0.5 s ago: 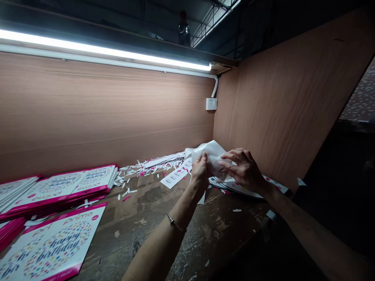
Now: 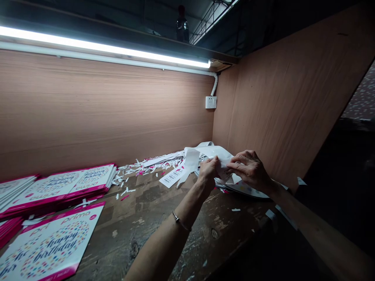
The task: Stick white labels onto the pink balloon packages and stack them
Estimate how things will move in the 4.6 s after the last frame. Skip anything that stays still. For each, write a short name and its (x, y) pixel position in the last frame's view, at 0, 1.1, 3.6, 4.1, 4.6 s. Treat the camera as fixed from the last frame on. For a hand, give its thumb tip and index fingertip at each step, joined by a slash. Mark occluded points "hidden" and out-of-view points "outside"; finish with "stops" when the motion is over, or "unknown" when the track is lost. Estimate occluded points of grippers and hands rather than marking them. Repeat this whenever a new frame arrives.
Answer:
long white label backing strip: (216, 159) (195, 144) (194, 163) stops
white barcode label: hidden (243, 206) hidden (103, 209) hidden
stack of pink balloon packages: (94, 179) (94, 179) hidden (86, 184) hidden
left hand: (219, 156)/(221, 160) (214, 133)/(214, 136) unknown
right hand: (230, 169)/(226, 166) (253, 207)/(252, 209) unknown

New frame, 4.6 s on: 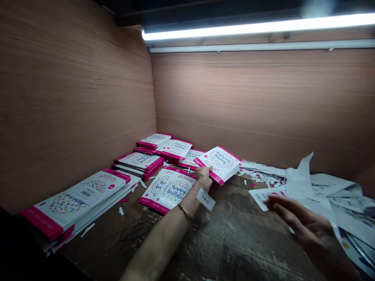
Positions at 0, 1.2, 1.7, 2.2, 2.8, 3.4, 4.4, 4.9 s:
stack of pink balloon packages: hidden outside outside outside outside outside (241, 220) (241, 232)
white paper band: (261, 168) (261, 168) (261, 168) (261, 168) (261, 168) (261, 168) (261, 168) (243, 164)
right hand: (275, 209)/(269, 201) outside outside/(308, 278) outside/(311, 268) (319, 276)/(322, 257) unknown

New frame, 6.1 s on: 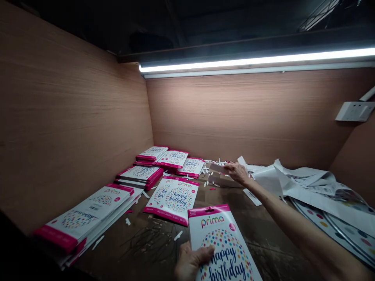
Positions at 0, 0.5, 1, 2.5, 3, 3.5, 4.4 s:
stack of pink balloon packages: (221, 251) outside outside outside outside outside outside
white paper band: (221, 169) (229, 196) (221, 269) (216, 271) (231, 274) (235, 267) (322, 265)
left hand: (212, 248)/(214, 241) (210, 265)/(211, 252) (214, 265)/(213, 253) (201, 275)/(203, 256) (220, 276)/(223, 261) (221, 262)/(217, 249) outside
right hand: (225, 167)/(227, 168) (239, 193)/(239, 193) (230, 261)/(234, 262) (221, 254)/(215, 269) unknown

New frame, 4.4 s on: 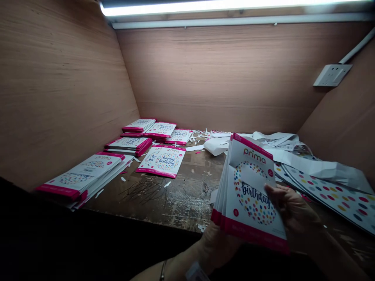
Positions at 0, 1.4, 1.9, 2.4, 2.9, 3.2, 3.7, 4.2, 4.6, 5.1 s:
stack of pink balloon packages: (253, 194) (229, 215) stops
white paper band: (253, 177) (227, 203) (223, 201) (224, 201) (225, 200) (226, 201) (225, 203) (230, 202) (231, 208) (233, 208)
left hand: (222, 207)/(243, 206) (213, 205)/(214, 207) (227, 214)/(216, 197) (227, 227)/(221, 197) (226, 233)/(223, 198) (227, 238)/(226, 200) (227, 240)/(226, 202) (228, 228)/(228, 210) (227, 222)/(231, 212) (227, 223)/(229, 210)

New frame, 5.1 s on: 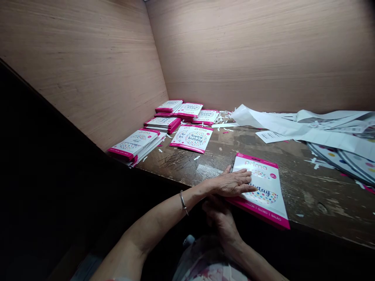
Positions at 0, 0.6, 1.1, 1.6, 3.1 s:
white barcode label: hidden hidden (207, 215) (267, 199) (263, 176)
left hand: (255, 191)/(257, 183) (254, 191)/(257, 186) (255, 191)/(257, 185) (256, 192)/(258, 180) (253, 191)/(252, 166)
right hand: (204, 205)/(203, 197) (204, 200)/(204, 203) (211, 216)/(212, 218) (268, 200)/(274, 208) (260, 177)/(268, 179)

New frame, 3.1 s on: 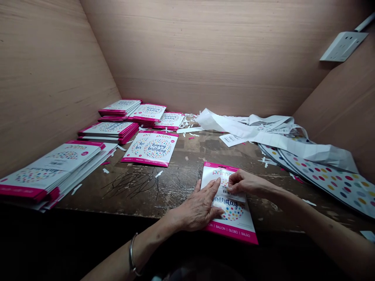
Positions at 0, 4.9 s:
white paper band: (224, 192) (45, 164)
few loose pink balloon packages: (151, 148) (167, 144)
left hand: (223, 212)/(220, 181) (159, 147)/(148, 140)
right hand: (228, 191)/(235, 192) (171, 142)/(178, 138)

